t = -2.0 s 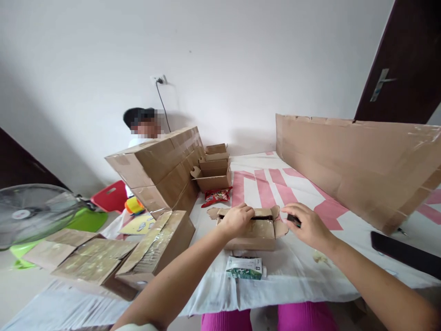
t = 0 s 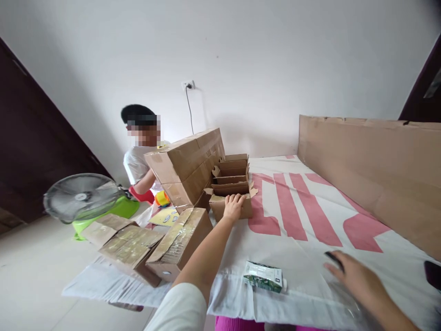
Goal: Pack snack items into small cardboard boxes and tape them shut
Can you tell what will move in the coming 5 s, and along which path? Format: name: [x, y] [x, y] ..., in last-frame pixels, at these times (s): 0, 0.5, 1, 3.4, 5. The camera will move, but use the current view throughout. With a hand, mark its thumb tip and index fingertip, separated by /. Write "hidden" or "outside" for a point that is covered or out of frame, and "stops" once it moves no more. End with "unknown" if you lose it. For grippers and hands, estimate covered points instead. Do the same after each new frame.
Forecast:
small open cardboard box: [231, 204] [231, 203] [231, 203] [231, 203] [232, 175]
green and white tube: [264, 277] [264, 277] [273, 240] [224, 190] [224, 190]
green utility knife: [336, 261] [392, 277] stops
left hand: [240, 206]/[246, 197] [260, 280]/[260, 246] [262, 252]/[261, 230] [247, 228]/[243, 219] [236, 175]/[237, 168]
right hand: [327, 261]/[327, 255] [337, 262]/[334, 254] [294, 248]/[290, 234] [280, 254]/[279, 257] unknown

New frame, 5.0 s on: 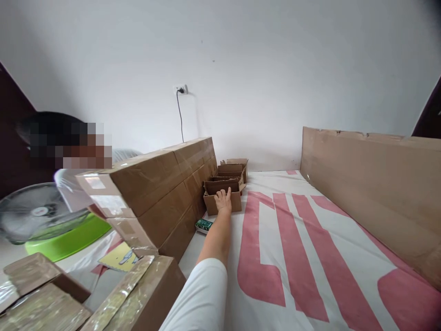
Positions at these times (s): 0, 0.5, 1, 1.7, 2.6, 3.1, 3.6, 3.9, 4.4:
green and white tube: [204, 226] [208, 228] [221, 214] stops
small taped cardboard box with ribbed flap: [138, 299] [138, 299] [138, 299] [143, 314] hidden hidden [277, 314] [262, 316] [261, 319]
small cardboard box with shiny tape: [45, 311] [45, 311] [45, 311] [45, 311] [45, 311] [45, 311] outside outside outside
small plain taped cardboard box: [31, 274] [31, 274] [31, 274] [31, 274] [31, 274] outside outside outside outside
left hand: [228, 198]/[229, 189] [209, 223]/[203, 223] [237, 229]/[233, 225] outside/[103, 320] outside/[140, 326] outside [88, 329]/[70, 328] outside/[116, 328] outside/[105, 325]

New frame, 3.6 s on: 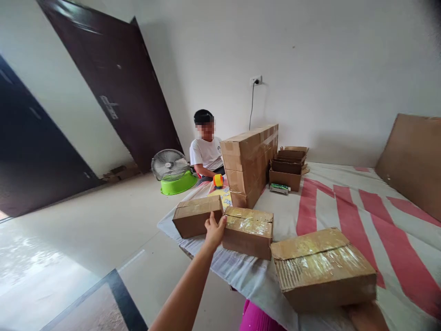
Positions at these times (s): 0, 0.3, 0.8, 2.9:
small taped cardboard box with ribbed flap: [324, 269] [311, 265] [310, 266] [317, 272]
small cardboard box with shiny tape: [247, 232] [265, 233] [266, 236] [260, 240]
left hand: [223, 215]/[212, 214] [254, 243]/[235, 220] [249, 250]/[235, 214] [310, 290]/[317, 273]
right hand: [336, 291]/[334, 286] [342, 295]/[336, 290] [344, 297]/[338, 291] outside

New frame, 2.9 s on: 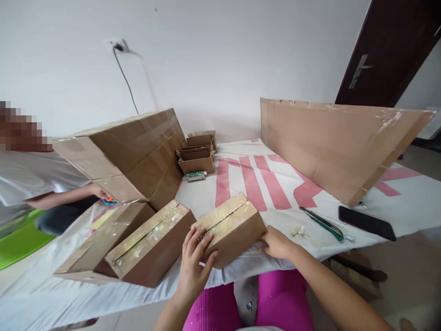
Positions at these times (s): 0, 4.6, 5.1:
small taped cardboard box with ribbed flap: [229, 230] [251, 226] [251, 225]
left hand: [214, 250]/[214, 235] [230, 251]/[232, 238] [229, 247]/[231, 236]

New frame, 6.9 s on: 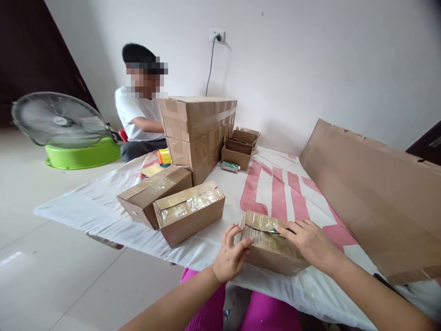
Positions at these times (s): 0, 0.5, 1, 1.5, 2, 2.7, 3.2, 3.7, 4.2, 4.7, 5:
green utility knife: [281, 233] [334, 253] [324, 280] stops
small pale blue scrap: hidden hidden hidden hidden hidden hidden hidden [290, 289] [311, 312] [393, 318] [392, 324]
left hand: [243, 248]/[251, 241] [243, 247]/[252, 239] [240, 260]/[251, 257] [239, 255]/[246, 241] [239, 238]/[240, 230] [239, 233]/[241, 232] [232, 229]/[234, 231] [264, 297]/[271, 297] [281, 317]/[289, 324] [263, 305]/[270, 308] [256, 267]/[268, 270]
right hand: [296, 231]/[277, 227] [349, 258]/[329, 242] [319, 260]/[314, 252] [310, 276]/[314, 276] [299, 275]/[297, 268] [296, 276]/[296, 272] [296, 275]/[296, 272] [279, 303]/[281, 316] [291, 318]/[291, 330] [388, 315]/outside [384, 321]/outside

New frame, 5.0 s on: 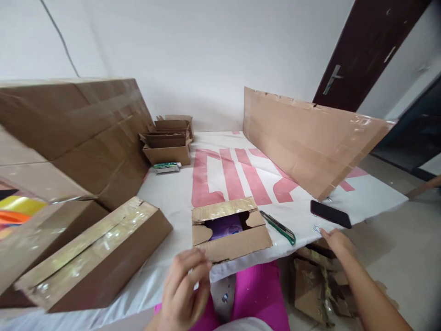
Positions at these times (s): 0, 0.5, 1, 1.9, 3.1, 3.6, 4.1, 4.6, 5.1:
small taped cardboard box with ribbed flap: [229, 232] [230, 231] [232, 227] [229, 224] [194, 214] [196, 230] [196, 230] [200, 211] [202, 208]
purple soft packet: [225, 226] [225, 226] [225, 226] [225, 226] [224, 199] [222, 180] [250, 185] [235, 241] [218, 243]
left hand: [204, 271]/[213, 268] [213, 251]/[219, 245] [217, 253]/[214, 247] [210, 253]/[192, 225] [148, 252]/[163, 222] [212, 189]/[188, 154] [235, 197]/[223, 157] [192, 221]/[198, 216] [195, 220]/[196, 210]
right hand: [320, 228]/[326, 236] [287, 219]/[286, 212] [218, 261]/[224, 232] [254, 193]/[251, 191] [249, 189]/[239, 195] [240, 178]/[249, 154] [259, 184]/[252, 177] [243, 238]/[236, 229] [230, 241]/[229, 226]

